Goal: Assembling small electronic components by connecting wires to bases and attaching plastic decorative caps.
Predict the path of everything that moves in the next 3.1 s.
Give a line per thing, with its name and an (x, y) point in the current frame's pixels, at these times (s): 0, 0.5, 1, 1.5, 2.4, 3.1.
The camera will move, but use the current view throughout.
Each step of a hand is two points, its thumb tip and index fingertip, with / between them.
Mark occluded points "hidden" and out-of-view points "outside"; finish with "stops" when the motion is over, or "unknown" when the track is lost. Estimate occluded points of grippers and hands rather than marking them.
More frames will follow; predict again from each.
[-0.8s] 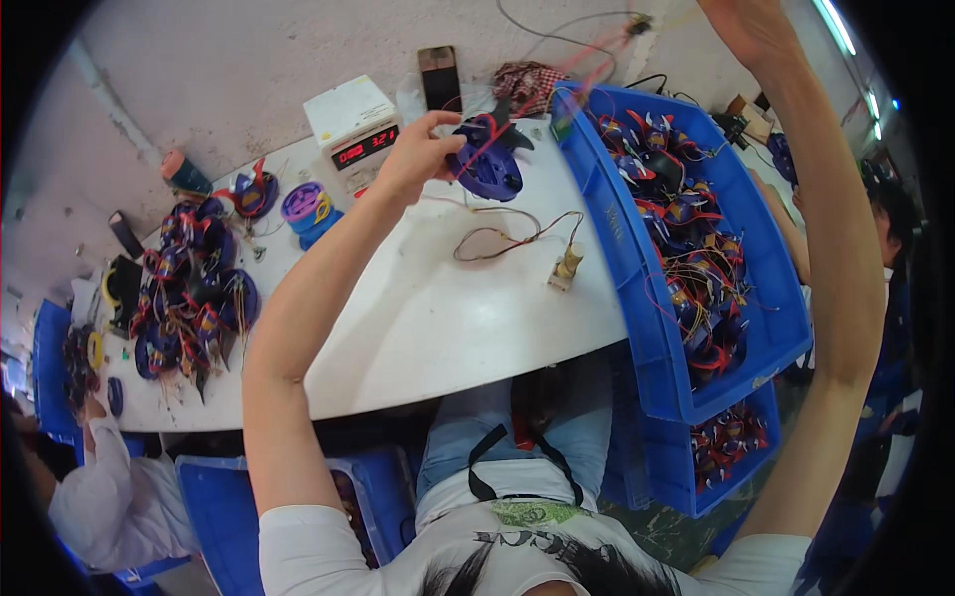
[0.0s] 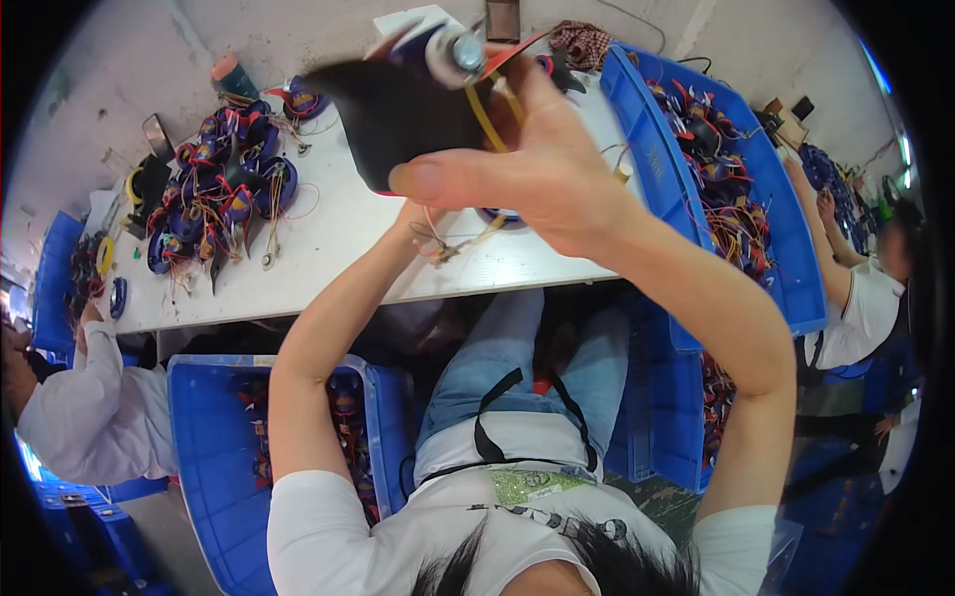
round dark blue toy base with wires: (501, 216) (501, 216) (501, 216) (501, 216) (512, 198) (507, 208)
purple and red toy figure with wires: (433, 97) (360, 178) stops
tan wired battery test probe: (622, 173) (622, 173) (622, 173) (609, 186) (527, 182) (519, 189)
left hand: (476, 178)/(465, 164) (360, 202)/(340, 175) (334, 182)/(325, 179) (398, 207)/(386, 176) (485, 181)/(481, 182) (487, 192)/(484, 190)
right hand: (406, 189)/(424, 63) (359, 201)/(371, 166) (390, 241)/(384, 198) (589, 192)/(617, 178) (519, 190)/(526, 174) (514, 203)/(520, 191)

